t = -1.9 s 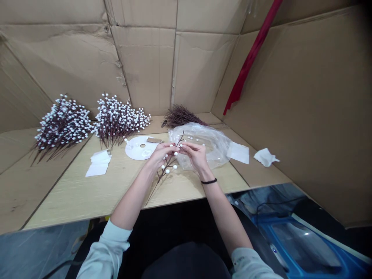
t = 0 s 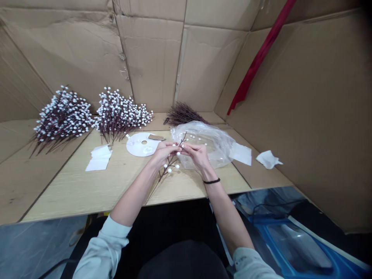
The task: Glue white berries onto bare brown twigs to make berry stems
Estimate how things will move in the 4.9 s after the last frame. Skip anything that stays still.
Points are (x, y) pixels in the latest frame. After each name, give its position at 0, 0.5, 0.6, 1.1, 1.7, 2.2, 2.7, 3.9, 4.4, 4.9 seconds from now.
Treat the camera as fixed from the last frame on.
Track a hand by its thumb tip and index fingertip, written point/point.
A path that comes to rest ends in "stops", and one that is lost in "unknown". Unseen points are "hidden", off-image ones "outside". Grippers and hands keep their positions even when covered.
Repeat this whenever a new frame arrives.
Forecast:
left hand: (182, 150)/(182, 148) (183, 150)/(182, 148) (183, 149)/(181, 148) (180, 143)/(177, 142) (181, 143)/(178, 140) (180, 144)/(177, 140) (181, 144)/(176, 140) (181, 145)/(176, 139) (181, 144)/(177, 140) (177, 142)/(173, 138)
right hand: (184, 146)/(182, 146) (184, 147)/(182, 145) (185, 146)/(182, 144) (187, 144)/(185, 142) (188, 144)/(187, 140) (187, 144)/(185, 141) (186, 144)/(185, 141) (185, 145)/(183, 142) (185, 144)/(183, 141) (199, 142)/(195, 140)

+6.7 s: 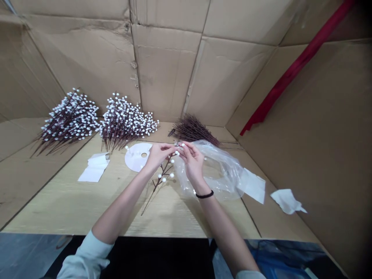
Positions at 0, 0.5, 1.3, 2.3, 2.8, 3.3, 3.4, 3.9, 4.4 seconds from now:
brown stem with white berries: (162, 175) (162, 178) (160, 180) (160, 182) (161, 182) (161, 183) (161, 182) (158, 181) (158, 182)
white berry: (183, 145) (181, 148) (178, 151) stops
left hand: (177, 148)/(178, 150) (176, 151)/(177, 152) (174, 153)/(175, 152) stops
right hand: (185, 146)/(184, 143) (183, 150)/(182, 146) (179, 152)/(179, 149) (179, 153)/(177, 150) stops

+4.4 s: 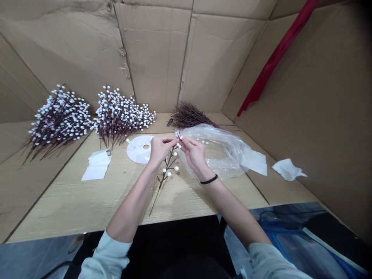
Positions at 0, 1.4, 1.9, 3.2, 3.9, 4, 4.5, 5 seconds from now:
white berry: hidden hidden hidden (186, 139) (179, 140) (178, 140) (177, 140) hidden
right hand: (182, 138)/(181, 137) (196, 142)/(194, 147) (190, 146)/(188, 147) (187, 140)/(184, 137) (180, 141)/(178, 138) (180, 141)/(177, 138) (179, 141)/(176, 139) (190, 133)/(185, 131)

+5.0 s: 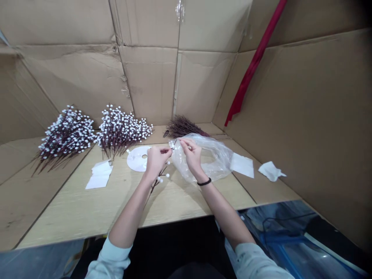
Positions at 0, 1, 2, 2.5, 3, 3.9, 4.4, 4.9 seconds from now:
brown stem with white berries: (160, 174) (184, 132) (132, 129) hidden hidden hidden hidden hidden
bare brown twig: hidden hidden hidden hidden hidden hidden (196, 120) (199, 104)
left hand: (172, 151)/(173, 152) (166, 145)/(179, 154) (140, 130)/(139, 128) unknown
right hand: (181, 142)/(177, 140) (196, 93)/(194, 100) (186, 137)/(182, 137) (187, 141)/(182, 144) (197, 131)/(192, 134) (194, 136)/(196, 127) (199, 125)/(200, 120) (199, 110)/(201, 113)

